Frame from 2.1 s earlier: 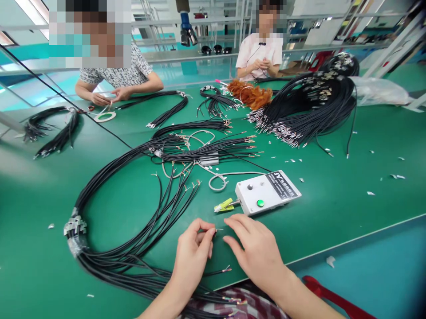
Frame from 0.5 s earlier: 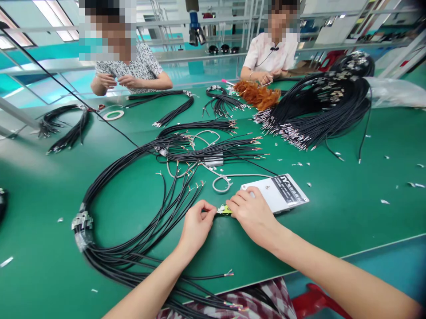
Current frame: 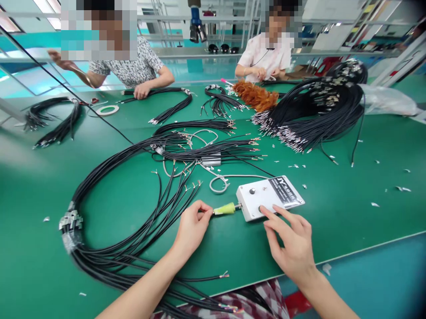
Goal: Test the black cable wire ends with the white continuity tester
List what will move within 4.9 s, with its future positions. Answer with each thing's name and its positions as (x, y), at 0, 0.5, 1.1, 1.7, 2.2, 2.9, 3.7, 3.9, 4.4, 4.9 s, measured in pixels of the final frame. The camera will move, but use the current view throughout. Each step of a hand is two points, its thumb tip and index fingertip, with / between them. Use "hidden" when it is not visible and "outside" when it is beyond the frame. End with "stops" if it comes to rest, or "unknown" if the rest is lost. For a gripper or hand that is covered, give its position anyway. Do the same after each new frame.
black cable with stripped ends: (212, 214) (210, 228) (210, 239) hidden hidden hidden hidden hidden hidden hidden
black cable with stripped ends: (205, 279) (205, 279) (205, 279) (205, 279) (209, 252) (200, 238) (210, 239) (211, 241) (209, 219) (211, 214)
left hand: (214, 211)/(211, 215) (214, 231)/(208, 214) (193, 247)/(196, 254) (194, 220)/(192, 226) (210, 252)/(208, 261) (205, 237)/(205, 238) (210, 235)/(211, 243) (213, 233)/(213, 242) (211, 215)/(210, 222) (213, 210)/(212, 217)
right hand: (271, 227)/(265, 229) (241, 238)/(236, 225) (241, 214)/(238, 217) (241, 234)/(239, 233) (229, 236)/(221, 237) (204, 236)/(205, 243) (221, 240)/(218, 231) (217, 236)/(223, 246) (227, 211)/(227, 210) (228, 208)/(229, 211)

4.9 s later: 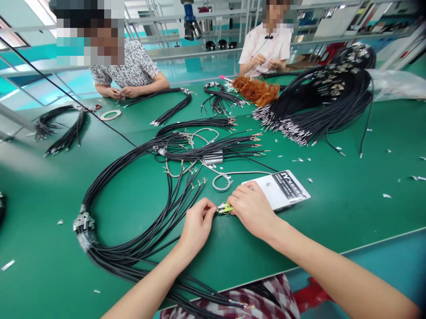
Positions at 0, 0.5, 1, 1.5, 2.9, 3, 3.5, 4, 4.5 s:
black cable with stripped ends: (215, 211) (216, 210) (211, 213) (151, 172) hidden hidden hidden hidden hidden
left hand: (217, 208)/(217, 214) (216, 208)/(217, 214) (211, 208)/(210, 214) (156, 179)/(157, 171) (228, 239)/(231, 247) (230, 241)/(231, 248) (229, 238)/(230, 248) (230, 238)/(228, 247) (234, 234)/(231, 229)
right hand: (232, 205)/(233, 208) (254, 207)/(249, 201) (274, 217)/(270, 222) (256, 247)/(247, 244) (238, 228)/(233, 231) (239, 227)/(233, 232) (235, 231)/(235, 237) (234, 229)/(231, 235) (222, 231)/(225, 240)

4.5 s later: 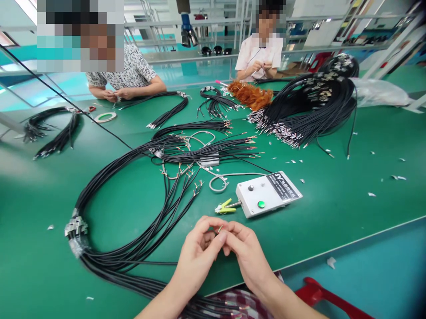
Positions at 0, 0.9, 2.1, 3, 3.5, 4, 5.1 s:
black cable with stripped ends: (217, 232) (219, 232) (211, 213) (212, 211) (198, 213) hidden hidden
left hand: (230, 233)/(227, 229) (222, 226)/(220, 230) (211, 213)/(212, 219) (214, 209)/(215, 215) (200, 211)/(199, 216) (199, 253)/(198, 253) (213, 241)/(210, 248)
right hand: (218, 231)/(222, 240) (222, 230)/(224, 240) (227, 205)/(230, 209) (272, 214)/(266, 214) (267, 220)/(262, 221) (253, 242)/(245, 239) (222, 233)/(222, 237)

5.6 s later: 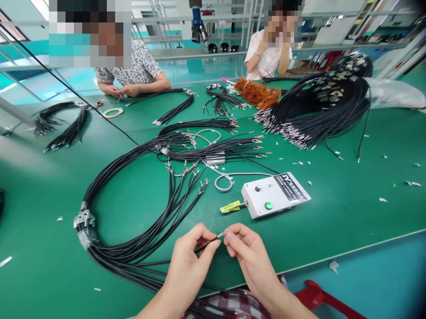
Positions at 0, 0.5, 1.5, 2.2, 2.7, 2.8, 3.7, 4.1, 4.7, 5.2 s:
black cable with stripped ends: (214, 238) (213, 237) (217, 232) (216, 229) (217, 212) (217, 212) (218, 210) (206, 212) (152, 177) hidden
black cable with stripped ends: hidden hidden hidden hidden hidden hidden hidden hidden (223, 260) (240, 250)
left hand: (219, 238)/(217, 248) (220, 237)/(216, 247) (219, 230)/(217, 235) (217, 225)/(216, 234) (218, 209)/(214, 215) (218, 209)/(215, 214) (219, 207)/(218, 213) (209, 210)/(205, 214) (160, 180)/(151, 172) (241, 250)/(246, 261)
right hand: (226, 233)/(225, 237) (231, 234)/(230, 234) (220, 232)/(221, 240) (236, 221)/(235, 221) (236, 205)/(236, 209) (236, 205)/(237, 209) (279, 224)/(274, 228) (278, 223)/(272, 225) (258, 268)/(254, 257) (258, 238)/(255, 241)

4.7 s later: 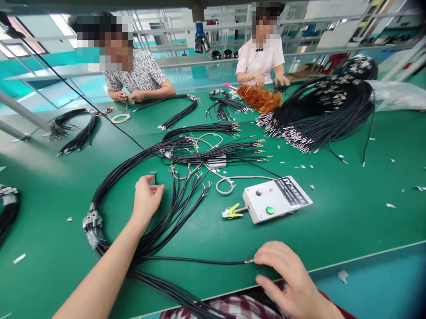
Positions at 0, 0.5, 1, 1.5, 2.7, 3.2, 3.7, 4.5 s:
black cable with stripped ends: (223, 263) (239, 253) (233, 242) (233, 244) (232, 245) (235, 247) (237, 241) (226, 240)
left hand: (163, 182)/(155, 175) (240, 253)/(245, 264) (238, 244)/(238, 252) (236, 246)/(237, 255) (234, 246)/(237, 256) (237, 247)/(240, 258) (245, 242)/(241, 245) (230, 238)/(225, 246)
right hand: (259, 272)/(254, 261) (257, 241)/(254, 244) (249, 241)/(244, 240) (247, 240)/(243, 245) (242, 244)/(243, 252) (242, 249)/(243, 254) (235, 243)/(241, 254) (233, 245)/(233, 236)

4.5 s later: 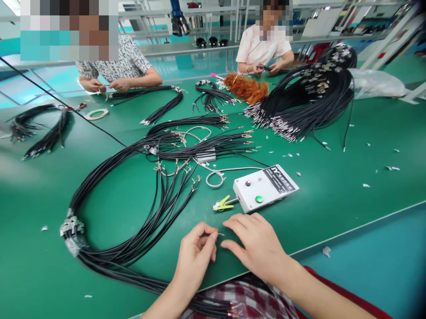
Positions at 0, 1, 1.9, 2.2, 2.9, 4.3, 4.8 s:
black cable with stripped ends: (217, 234) (214, 234) (210, 210) (211, 209) (199, 217) hidden hidden
left hand: (220, 231)/(217, 239) (215, 229)/(212, 236) (213, 207)/(208, 213) (213, 207)/(209, 213) (201, 214)/(199, 212) (200, 268)/(197, 269) unknown
right hand: (224, 238)/(224, 229) (223, 226)/(223, 228) (227, 202)/(227, 206) (249, 202)/(243, 198) (264, 223)/(258, 224) unknown

